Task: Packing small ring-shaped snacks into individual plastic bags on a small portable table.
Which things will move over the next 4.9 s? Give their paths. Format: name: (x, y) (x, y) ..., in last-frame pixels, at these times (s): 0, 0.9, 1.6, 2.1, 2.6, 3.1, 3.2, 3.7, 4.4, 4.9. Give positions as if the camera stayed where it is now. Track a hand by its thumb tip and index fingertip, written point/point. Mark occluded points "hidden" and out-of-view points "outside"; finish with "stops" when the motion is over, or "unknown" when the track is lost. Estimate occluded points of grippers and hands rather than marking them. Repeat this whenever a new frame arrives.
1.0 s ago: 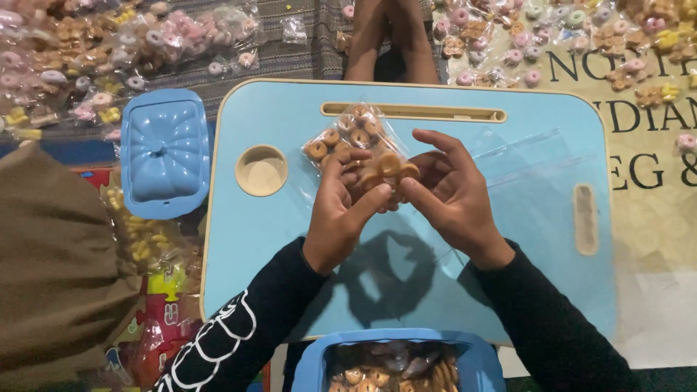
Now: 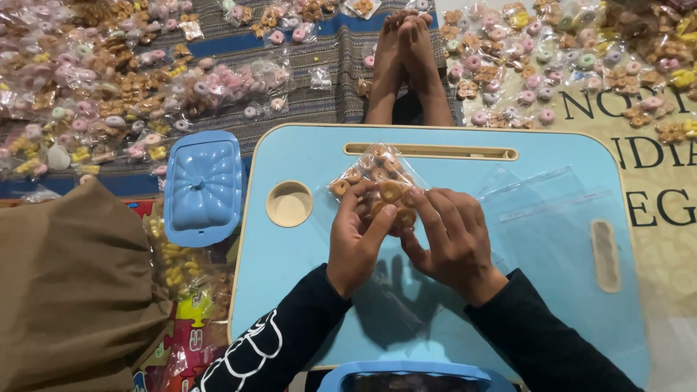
small clear packet of brown ring snacks: (393, 204) (395, 206) (400, 212) (403, 210) (405, 211) (405, 211) stops
left hand: (393, 209)/(386, 183) (385, 204)/(382, 187) (393, 211)/(392, 190) (399, 215)/(396, 192) (405, 219)/(399, 196) (400, 220)/(394, 197) (399, 220)/(393, 196) (401, 222)/(394, 195) stops
right hand: (400, 225)/(409, 185) (415, 212)/(412, 200) (413, 229)/(417, 204) (434, 218)/(417, 199) (421, 213)/(416, 200) (420, 215)/(413, 202) stops

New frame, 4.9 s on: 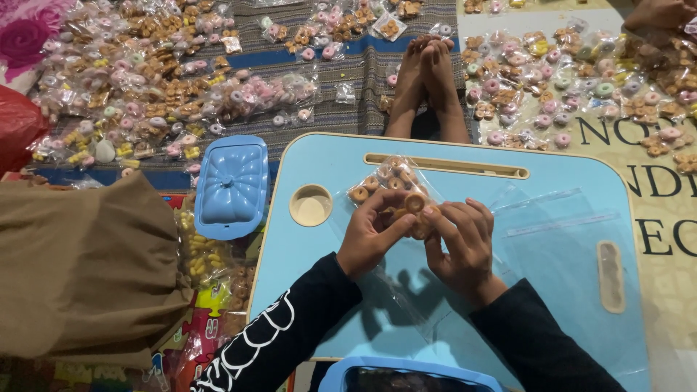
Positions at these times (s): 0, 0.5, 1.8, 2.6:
right hand: (433, 221)/(422, 204) (424, 232)/(423, 207) (426, 227)/(445, 202) (433, 222)/(427, 213)

